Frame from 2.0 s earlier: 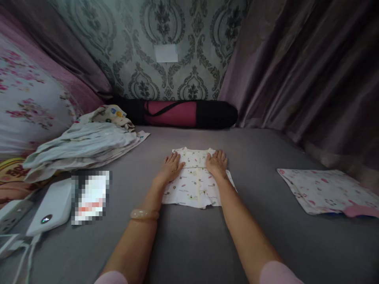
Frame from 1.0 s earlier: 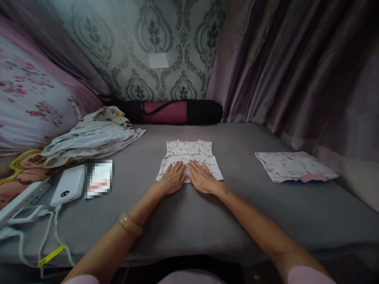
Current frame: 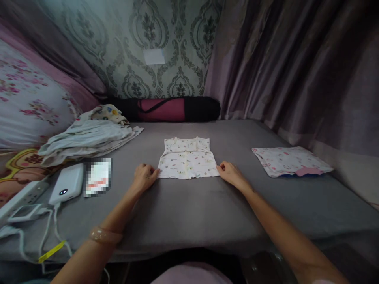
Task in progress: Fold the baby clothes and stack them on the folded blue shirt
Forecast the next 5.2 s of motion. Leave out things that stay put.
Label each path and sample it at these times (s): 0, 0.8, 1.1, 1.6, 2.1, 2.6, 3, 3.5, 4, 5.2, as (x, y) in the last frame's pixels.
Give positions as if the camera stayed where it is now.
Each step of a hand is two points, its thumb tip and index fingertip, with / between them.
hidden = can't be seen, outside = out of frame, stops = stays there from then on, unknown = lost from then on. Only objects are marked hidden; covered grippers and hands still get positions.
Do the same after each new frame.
white baby top with small colorful print: (187, 159) (187, 158) (187, 158) (187, 158) (187, 156) (187, 144) stops
left hand: (158, 169)/(154, 173) (159, 170)/(155, 175) (161, 168)/(158, 171) (155, 177)/(165, 168) (163, 171)/(166, 171) (167, 142)/(168, 143) (169, 138)/(167, 140) (167, 143)/(163, 142) (167, 146)/(170, 145) (183, 144)/(185, 141)
right hand: (218, 166)/(220, 170) (217, 169)/(218, 172) (217, 167)/(217, 168) (222, 173)/(210, 169) (218, 168)/(207, 167) (211, 144)/(205, 143) (208, 140)/(207, 142) (210, 143)/(211, 141) (210, 145)/(208, 144) (190, 143)/(187, 139)

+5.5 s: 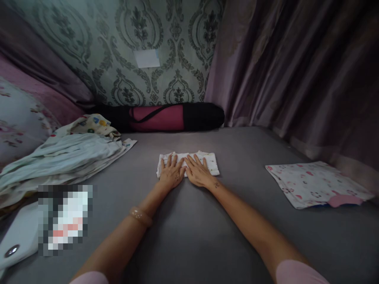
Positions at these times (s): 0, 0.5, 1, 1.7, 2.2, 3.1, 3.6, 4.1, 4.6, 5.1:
left hand: (185, 168)/(183, 159) (180, 166)/(176, 158) (173, 166)/(172, 160) (168, 167)/(166, 160) (165, 166)/(165, 161) (161, 163)/(162, 158) (160, 163)/(161, 158) unknown
right hand: (187, 169)/(184, 159) (193, 166)/(193, 156) (197, 160)/(197, 154) (196, 160)/(197, 153) (189, 163)/(190, 155) (170, 163)/(172, 154) (165, 164)/(167, 155) (160, 169)/(160, 157) (176, 163)/(177, 153) (187, 166)/(187, 156)

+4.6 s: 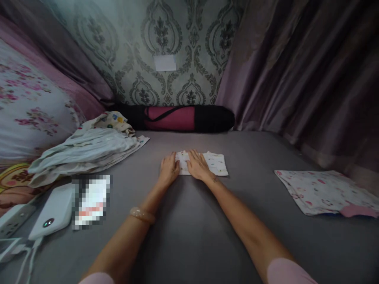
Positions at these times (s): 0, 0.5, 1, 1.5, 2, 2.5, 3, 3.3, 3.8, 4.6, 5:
white baby top with small colorful print: (200, 163) (200, 163) (200, 163) (200, 163) (198, 162) (203, 162) (201, 193) stops
left hand: (178, 160)/(178, 153) (193, 164)/(192, 157) (188, 161)/(184, 155) (180, 158)/(180, 153) (181, 155)/(178, 155) (177, 152)/(177, 151) (162, 211)/(175, 204) (179, 197)/(189, 188) (191, 189)/(188, 177) (190, 188)/(188, 176) (180, 186)/(178, 174)
right hand: (187, 161)/(188, 151) (197, 164)/(197, 156) (205, 163)/(206, 155) (216, 158)/(214, 152) (218, 157)/(216, 156) (231, 158)/(227, 156) (245, 211)/(228, 207) (220, 197)/(208, 188) (197, 191)/(194, 178) (209, 186)/(208, 174) (218, 185)/(218, 174)

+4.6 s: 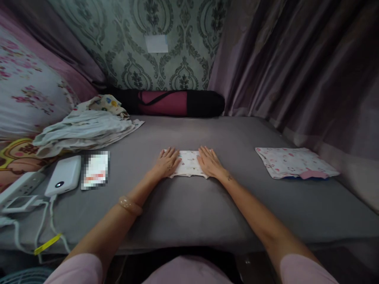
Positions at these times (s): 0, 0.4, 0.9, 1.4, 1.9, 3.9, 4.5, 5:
white baby top with small colorful print: (189, 163) (189, 163) (189, 163) (189, 163) (189, 163) (199, 157) (292, 158) (294, 161)
left hand: (181, 161)/(180, 152) (172, 159)/(171, 151) (162, 153)/(165, 149) (158, 152)/(162, 147) (166, 155)/(168, 148) unknown
right hand: (198, 158)/(198, 150) (205, 158)/(207, 151) (184, 160)/(185, 151) (167, 159)/(170, 150) (176, 157)/(177, 147) (227, 159)/(228, 159) (336, 161)/(322, 152) (338, 157)/(327, 153)

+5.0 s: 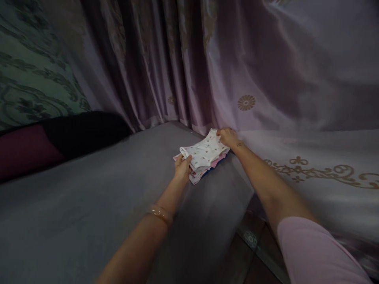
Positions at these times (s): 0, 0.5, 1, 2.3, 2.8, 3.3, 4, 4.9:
white baby top with small colorful print: (205, 151) (200, 153) (197, 176) stops
white long-sleeved baby shirt with bear: outside outside outside outside outside outside outside (90, 196)
left hand: (192, 156)/(189, 152) (192, 164)/(185, 160) (154, 185)/(149, 180) (59, 230)/(55, 219) unknown
right hand: (222, 136)/(217, 135) (218, 141)/(216, 141) (206, 139)/(209, 137) (130, 192)/(137, 175) (58, 276)/(66, 248) (55, 278)/(64, 249) (53, 281)/(57, 256) (90, 221)/(98, 193)

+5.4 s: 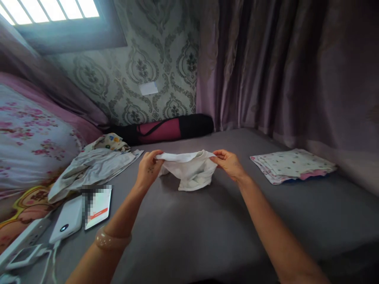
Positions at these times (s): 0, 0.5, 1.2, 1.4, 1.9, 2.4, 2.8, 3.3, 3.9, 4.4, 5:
white long-sleeved baby shirt with bear: (188, 168) (184, 190) (184, 190) (174, 165) (178, 152) (179, 158) (187, 153) (183, 146) (187, 189) (188, 185) (187, 176)
left hand: (162, 159)/(164, 152) (159, 166)/(162, 164) (163, 162)/(162, 167) (148, 136)/(150, 138) (157, 125)/(155, 129) (163, 129)/(163, 131) (163, 123)/(163, 127) (154, 123)/(155, 124) (160, 148)/(158, 153) (171, 161)/(169, 163) (173, 155)/(172, 158)
right hand: (210, 157)/(212, 155) (216, 151)/(215, 158) (204, 161)/(207, 160) (205, 137)/(206, 135) (199, 123)/(201, 123) (201, 128)/(202, 129) (203, 122)/(205, 123) (211, 118)/(211, 117) (205, 143)/(207, 147) (201, 158)/(204, 158) (195, 150)/(197, 155)

